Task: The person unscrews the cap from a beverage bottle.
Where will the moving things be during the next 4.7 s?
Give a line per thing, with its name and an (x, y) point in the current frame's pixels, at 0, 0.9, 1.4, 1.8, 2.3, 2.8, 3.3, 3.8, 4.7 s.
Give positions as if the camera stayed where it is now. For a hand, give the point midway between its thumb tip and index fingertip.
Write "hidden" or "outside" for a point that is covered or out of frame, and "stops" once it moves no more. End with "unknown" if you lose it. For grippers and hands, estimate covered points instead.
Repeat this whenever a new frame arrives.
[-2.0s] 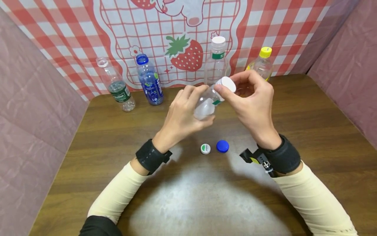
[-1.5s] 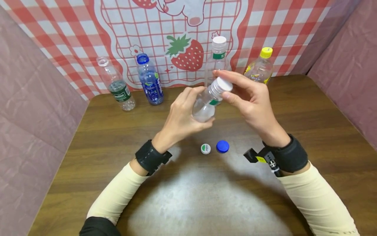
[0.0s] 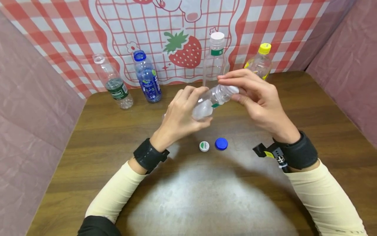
clear bottle with green neck band: (202, 107) (195, 100) (190, 95) (183, 74) (183, 68) (181, 70) stops
white bottle cap: (232, 88) (244, 139) (243, 143) stops
clear bottle with green neck band: (214, 68) (214, 68) (214, 68) (214, 68) (214, 68) (214, 68) (214, 68) (214, 68) (213, 83)
white bottle cap: (217, 37) (217, 37) (217, 37) (217, 37) (217, 37) (217, 37) (217, 37) (217, 37) (223, 51)
left hand: (213, 104) (204, 98) (200, 91) (191, 61) (189, 56) (186, 60) (192, 75) (220, 59) (220, 77)
right hand: (229, 89) (241, 142) (241, 145) (246, 134) (250, 123) stops

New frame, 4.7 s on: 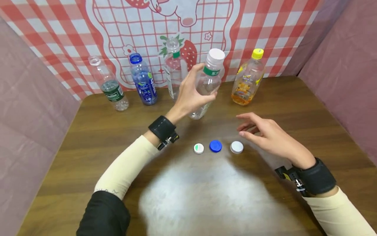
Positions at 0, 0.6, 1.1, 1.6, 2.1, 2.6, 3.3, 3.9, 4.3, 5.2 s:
clear bottle with green neck band: (206, 87) (198, 113) (194, 114) (193, 114) (195, 115) (197, 115) stops
white bottle cap: (216, 56) (223, 93) (224, 95) (224, 95) (220, 97) (218, 91) (222, 93) (221, 94) (222, 92) (221, 91)
left hand: (214, 80) (207, 111) (207, 111) (207, 109) (206, 114) stops
right hand: (241, 125) (234, 97) (221, 92) (221, 89) (216, 94) (221, 87) (222, 92) (220, 91) (225, 91) (225, 95)

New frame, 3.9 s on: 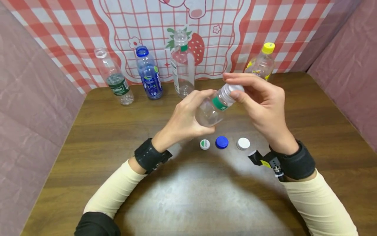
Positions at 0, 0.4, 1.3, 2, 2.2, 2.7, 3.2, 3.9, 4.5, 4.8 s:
clear bottle with green neck band: (209, 112) (207, 112) (207, 112) (207, 111) (207, 111) (208, 111) (208, 112) (205, 108) (203, 103) (202, 93)
white bottle cap: (235, 89) (235, 87) (234, 86) (233, 86) (234, 85) (235, 87) (239, 86) (267, 132) (265, 143) (265, 144)
left hand: (218, 111) (217, 110) (216, 109) (217, 109) (217, 108) (218, 109) (217, 110) (216, 103) (213, 100) (213, 84)
right hand: (232, 86) (237, 86) (237, 91) (235, 86) (235, 86) (233, 86) (238, 85) (266, 133) (263, 143) (267, 134)

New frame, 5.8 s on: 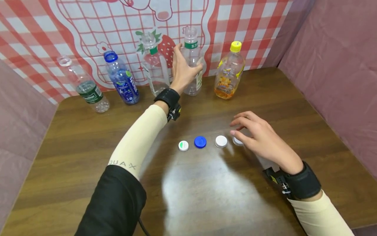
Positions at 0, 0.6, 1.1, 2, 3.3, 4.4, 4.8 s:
clear bottle with yellow-orange label: (229, 74) (229, 74) (229, 74) (221, 79) (168, 97) (175, 106) (172, 109)
yellow bottle cap: (236, 47) (236, 47) (236, 47) (234, 51) (193, 69) (203, 81) (201, 85)
left hand: (196, 54) (194, 56) (186, 93) (184, 98) (182, 99) (186, 108) (184, 111)
right hand: (234, 130) (237, 128) (245, 81) (227, 66) (182, 85) (208, 84) (207, 89)

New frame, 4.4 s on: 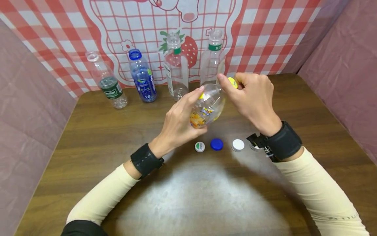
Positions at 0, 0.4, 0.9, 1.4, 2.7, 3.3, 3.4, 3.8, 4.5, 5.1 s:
clear bottle with yellow-orange label: (207, 107) (205, 110) (203, 113) (200, 111) stops
yellow bottle cap: (232, 83) (231, 87) (225, 88) (222, 93) (220, 91) (218, 92) (218, 91) (219, 90) (217, 94) (219, 90)
left hand: (209, 109) (206, 113) (204, 114) (202, 114) (199, 115) stops
right hand: (235, 87) (233, 92) (226, 90) (229, 92) (229, 89) (225, 94) (221, 94) (217, 93) (227, 92) (221, 95)

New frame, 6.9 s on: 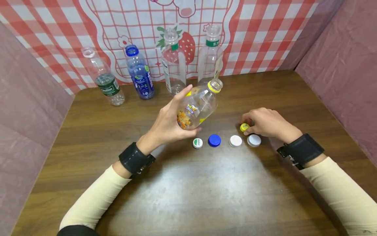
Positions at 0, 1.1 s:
clear bottle with yellow-orange label: (197, 107) (240, 84)
left hand: (199, 110) (240, 83)
right hand: (245, 129) (255, 118)

